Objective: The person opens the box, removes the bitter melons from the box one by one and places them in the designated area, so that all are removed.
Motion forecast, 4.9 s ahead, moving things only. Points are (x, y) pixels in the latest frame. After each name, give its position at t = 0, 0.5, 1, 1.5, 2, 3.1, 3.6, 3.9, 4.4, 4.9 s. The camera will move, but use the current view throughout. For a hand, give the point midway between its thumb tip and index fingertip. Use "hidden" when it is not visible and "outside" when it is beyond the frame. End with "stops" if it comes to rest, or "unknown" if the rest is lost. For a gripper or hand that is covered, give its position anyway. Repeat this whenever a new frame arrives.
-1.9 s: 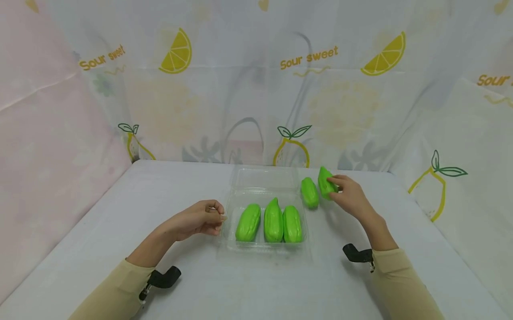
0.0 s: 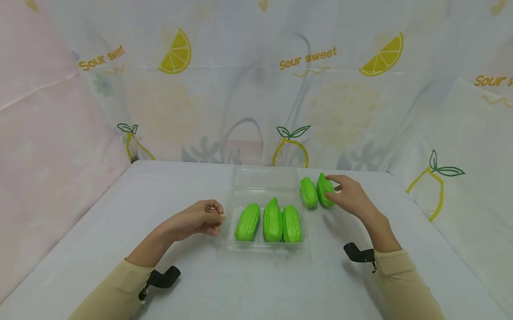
green bitter melon: (292, 224) (292, 224) (292, 224) (292, 224) (292, 224) (288, 225) (286, 223) (286, 221) (286, 214) (286, 210)
right hand: (322, 186) (311, 189) (296, 198) (285, 208) (281, 216) (276, 229) (279, 226) (280, 226) (282, 219) (285, 217)

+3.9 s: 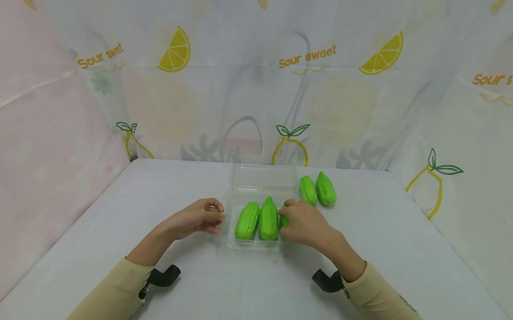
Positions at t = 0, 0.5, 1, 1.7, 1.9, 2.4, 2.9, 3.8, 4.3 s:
green bitter melon: (285, 220) (285, 212) (286, 209) (293, 197) (296, 194) (310, 181) (324, 170) (338, 172) (341, 176)
right hand: (280, 224) (281, 218) (285, 216) (289, 201) (293, 198) (309, 183) (322, 173) (337, 173) (339, 177)

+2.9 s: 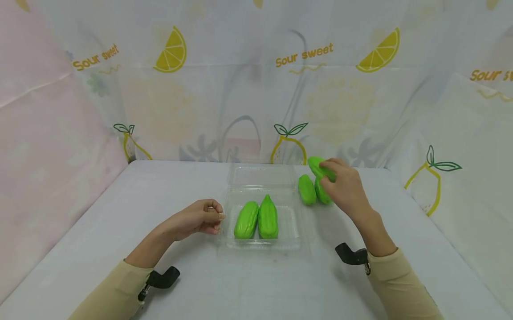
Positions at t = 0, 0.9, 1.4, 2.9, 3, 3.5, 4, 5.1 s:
green bitter melon: (321, 169) (336, 170) (339, 175) (339, 185) stops
right hand: (320, 172) (335, 172) (337, 176) (337, 185) (336, 185) (337, 184) (336, 182) (323, 176)

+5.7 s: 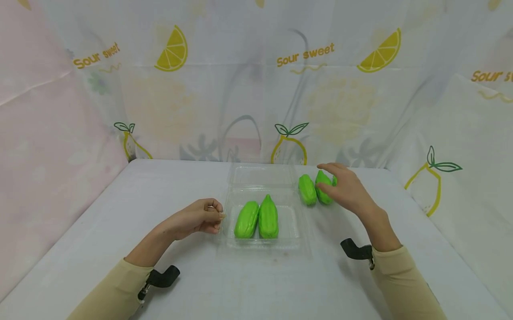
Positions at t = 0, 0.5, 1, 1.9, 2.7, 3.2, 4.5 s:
right hand: (314, 176) (298, 184) (287, 192) (265, 212) (257, 221) (255, 223) (265, 218)

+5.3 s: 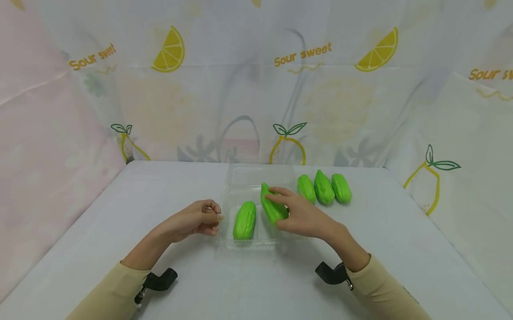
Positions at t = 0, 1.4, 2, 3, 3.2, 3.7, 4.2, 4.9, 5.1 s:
green bitter melon: (273, 204) (294, 184) (306, 176) (329, 170) (333, 168) (344, 168) (349, 172) (359, 179) (360, 181)
right hand: (269, 208) (289, 188) (302, 179) (324, 172) (328, 170) (340, 169) (346, 172) (355, 178) (357, 180)

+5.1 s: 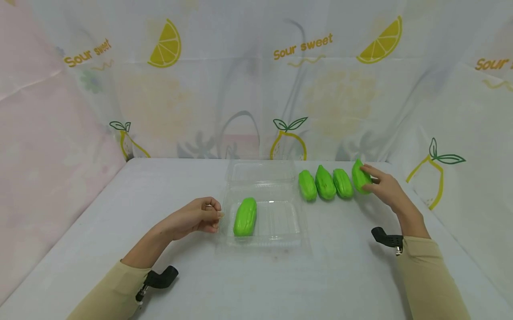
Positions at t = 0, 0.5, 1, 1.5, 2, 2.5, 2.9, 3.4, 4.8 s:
right hand: (358, 176) (357, 180) (355, 182) (355, 182) (356, 178) (351, 170) (343, 168) (327, 169) (280, 193)

